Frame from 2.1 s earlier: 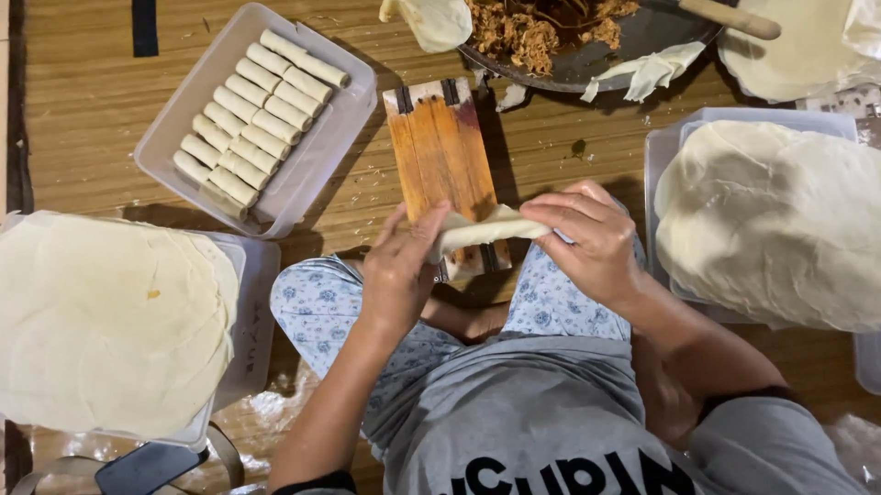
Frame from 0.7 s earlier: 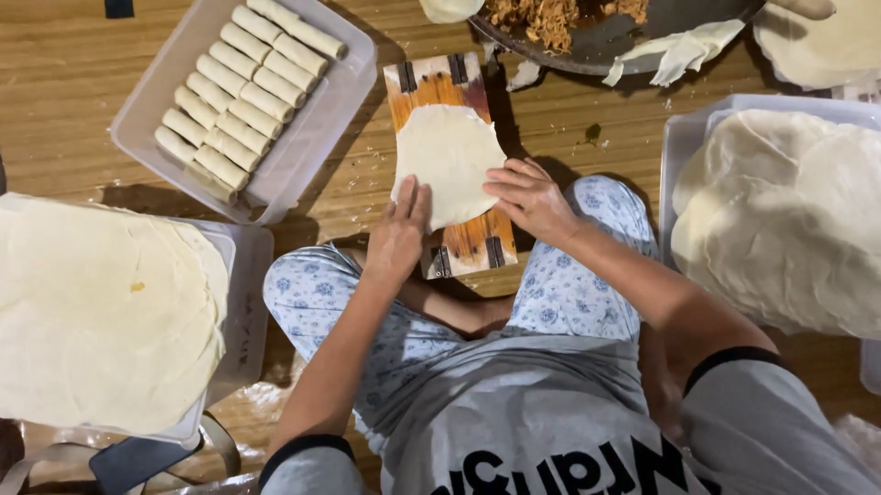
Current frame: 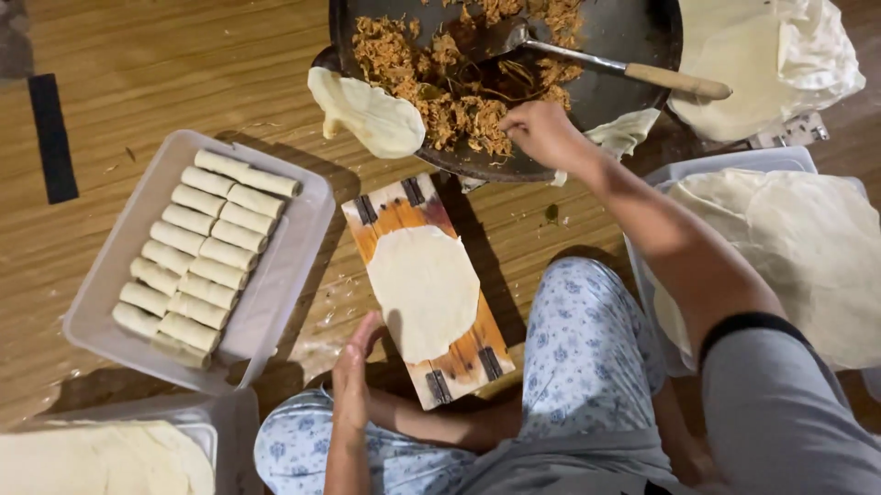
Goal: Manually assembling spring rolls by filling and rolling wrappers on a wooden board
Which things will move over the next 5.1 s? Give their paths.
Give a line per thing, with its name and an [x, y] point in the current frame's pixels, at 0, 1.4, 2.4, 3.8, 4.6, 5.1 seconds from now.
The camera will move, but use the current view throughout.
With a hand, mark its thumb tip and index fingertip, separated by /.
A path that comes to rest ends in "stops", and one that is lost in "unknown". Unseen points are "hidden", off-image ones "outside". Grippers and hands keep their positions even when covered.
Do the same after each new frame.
portion of orange shredded filling: hidden [503, 144] [404, 319] [409, 319] [412, 326] [404, 321]
left hand: [353, 345]/[371, 315] [363, 328]/[379, 316] [412, 331]/[400, 311] [405, 331]/[394, 308] stops
right hand: [516, 132]/[502, 127] [505, 154]/[489, 155] [411, 324]/[406, 310] [421, 316]/[405, 307] [429, 338]/[407, 306] [422, 314]/[422, 307]

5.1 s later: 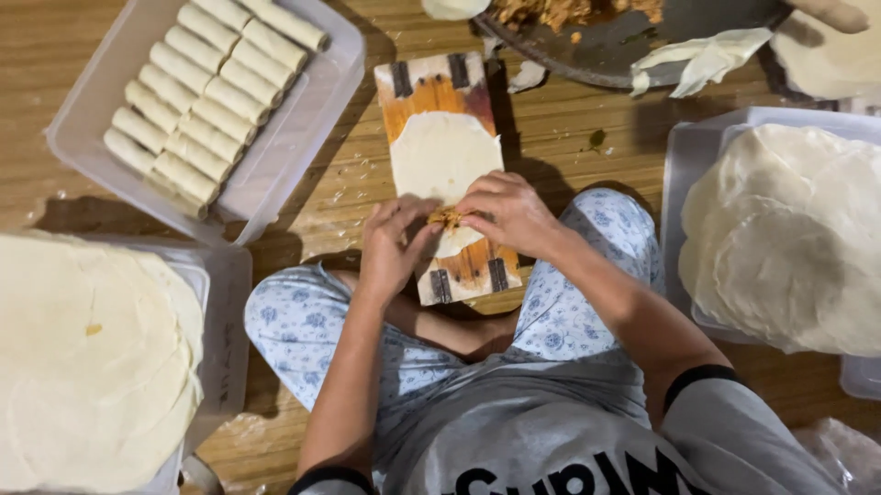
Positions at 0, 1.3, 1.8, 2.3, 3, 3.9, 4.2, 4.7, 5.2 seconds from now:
thin pale wrapper / spring roll: [445, 168] [445, 168] [445, 168] [445, 168] [445, 168] [445, 188] [445, 184] stops
portion of orange shredded filling: [445, 219] [468, 225] [468, 225] [468, 225] [447, 222] [448, 222] [448, 222] [447, 224] hidden
left hand: [441, 229]/[437, 206] [426, 220]/[425, 205] [426, 222]/[424, 208] [413, 218]/[411, 208] [448, 232]/[442, 226] [453, 249]/[457, 247] [449, 239]/[445, 235] [433, 240]/[433, 236] [434, 223]/[432, 221]
right hand: [462, 219]/[463, 211] [594, 18]/[584, 32] [569, 52]/[595, 38] [595, 33]/[591, 38] [457, 227]/[455, 218] [474, 243]/[465, 230] [468, 234]/[467, 230] [467, 230]/[468, 228] [463, 218]/[464, 196]

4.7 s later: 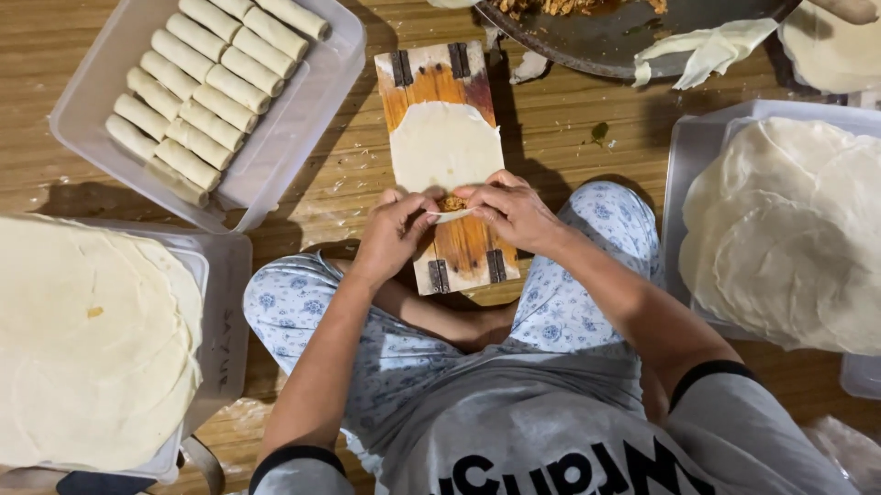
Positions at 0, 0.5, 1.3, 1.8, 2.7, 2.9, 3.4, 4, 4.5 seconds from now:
thin pale wrapper / spring roll: [446, 159] [444, 158] [446, 160] [444, 150] [418, 147] [419, 149] [428, 159] [416, 155] [419, 150]
hinged wooden rolling board: [447, 168] [447, 168] [447, 168] [445, 157] [429, 159] [429, 162] [445, 175] stops
left hand: [437, 218]/[437, 214] [438, 201]/[436, 199] [479, 238]/[473, 195] [478, 215]/[477, 188] [443, 218]/[452, 172] [464, 214]/[453, 176] [443, 218]/[394, 171] [397, 207]/[388, 213] [439, 222]/[442, 210]
right hand: [472, 209]/[472, 208] [467, 197]/[469, 175] [480, 200]/[478, 170] [486, 248]/[491, 215] [456, 266]/[484, 213] [470, 266]/[492, 217] [497, 218]/[500, 192] [410, 208]/[412, 216] [403, 174]/[415, 133]

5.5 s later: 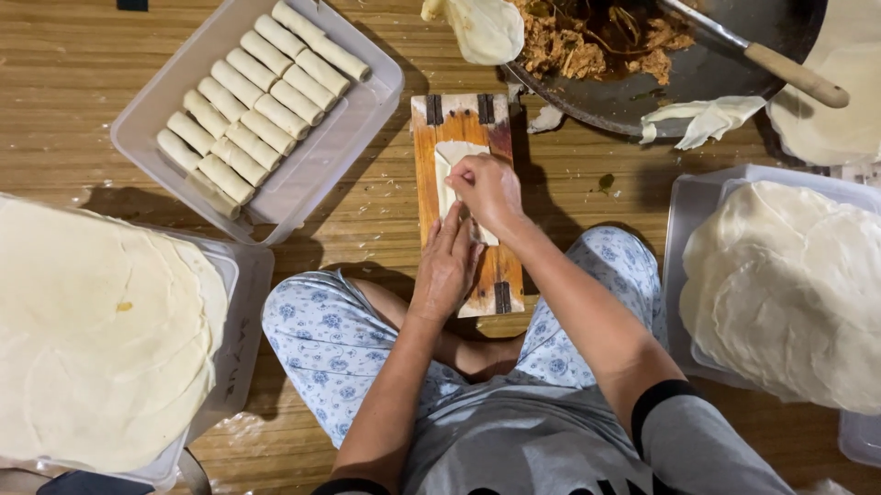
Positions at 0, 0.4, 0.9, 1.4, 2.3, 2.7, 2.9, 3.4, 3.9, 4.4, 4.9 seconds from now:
thin pale wrapper / spring roll: [458, 190] [463, 197] [458, 193] [457, 192] [484, 195] [482, 191] [482, 187] [479, 174] [482, 170] [489, 161] [491, 138]
left hand: [482, 244]/[468, 216] [476, 250]/[454, 211] [484, 252]/[473, 224] [483, 251]/[466, 218] [484, 248]/[487, 227] [472, 217]/[471, 216] [480, 210]/[471, 209] [467, 193]/[458, 195] [471, 202]/[468, 180] [473, 167]/[473, 150] [473, 132]/[473, 120]
right hand: [455, 183]/[455, 182] [479, 164]/[477, 158] [454, 178]/[459, 181] [455, 173]/[462, 172] [498, 247]/[501, 236] [502, 215]/[500, 213] [499, 215]/[499, 213] [503, 198]/[501, 193] [500, 194]/[505, 170] [502, 153]/[502, 150] [504, 148]/[499, 131]

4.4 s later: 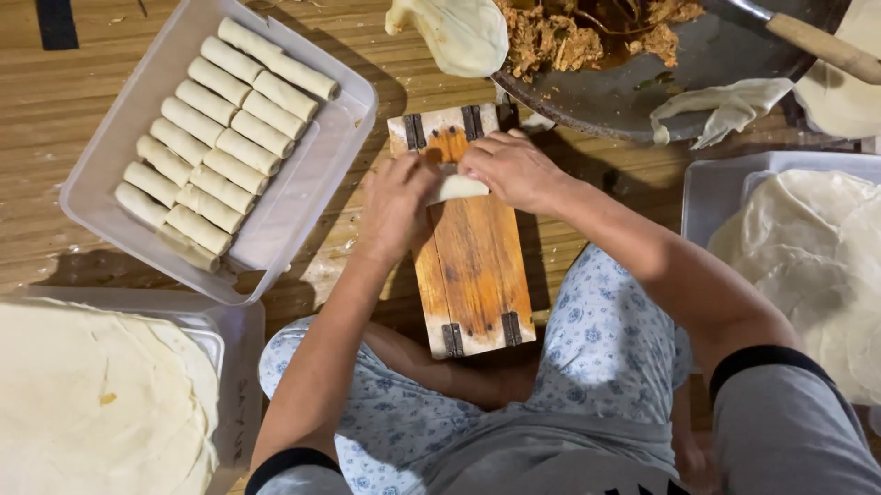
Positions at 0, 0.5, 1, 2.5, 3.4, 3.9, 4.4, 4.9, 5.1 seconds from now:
thin pale wrapper / spring roll: [457, 186] [456, 161] [451, 145] [454, 279] [492, 414] [458, 420] [360, 264] [182, 221] [209, 209]
left hand: [441, 195]/[438, 178] [434, 160]/[433, 144] [438, 160]/[439, 124] [449, 295]/[436, 267] [486, 444]/[474, 430] [441, 448]/[448, 422] [293, 251]/[267, 228] [375, 219]/[378, 214] [367, 218]/[368, 210]
right hand: [471, 174]/[471, 170] [472, 168]/[465, 149] [460, 161]/[455, 136] [452, 291]/[446, 266] [480, 427]/[480, 389] [457, 419]/[450, 388] [356, 274]/[351, 230] [190, 238]/[175, 214] [223, 218]/[203, 206]

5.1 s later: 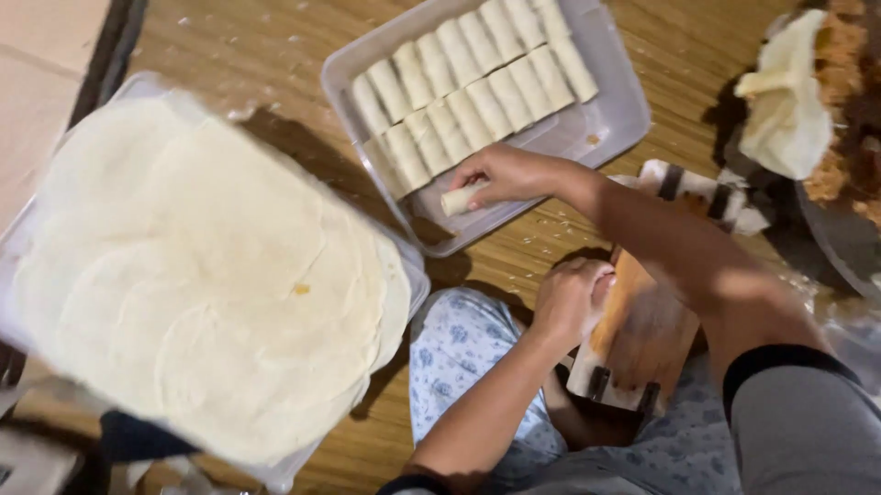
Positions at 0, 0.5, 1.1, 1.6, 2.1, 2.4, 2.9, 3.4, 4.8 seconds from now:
thin pale wrapper / spring roll: [464, 199] [565, 161] [577, 167] hidden hidden hidden hidden hidden hidden
left hand: [612, 280]/[610, 273] [605, 280]/[602, 272] [605, 284]/[601, 276] [602, 285]/[596, 274] [815, 411]/[816, 405] outside outside outside outside/[852, 485]
right hand: [475, 214]/[457, 193] [576, 171]/[561, 159] [587, 164]/[567, 164] [592, 175]/[585, 174] outside outside outside outside outside

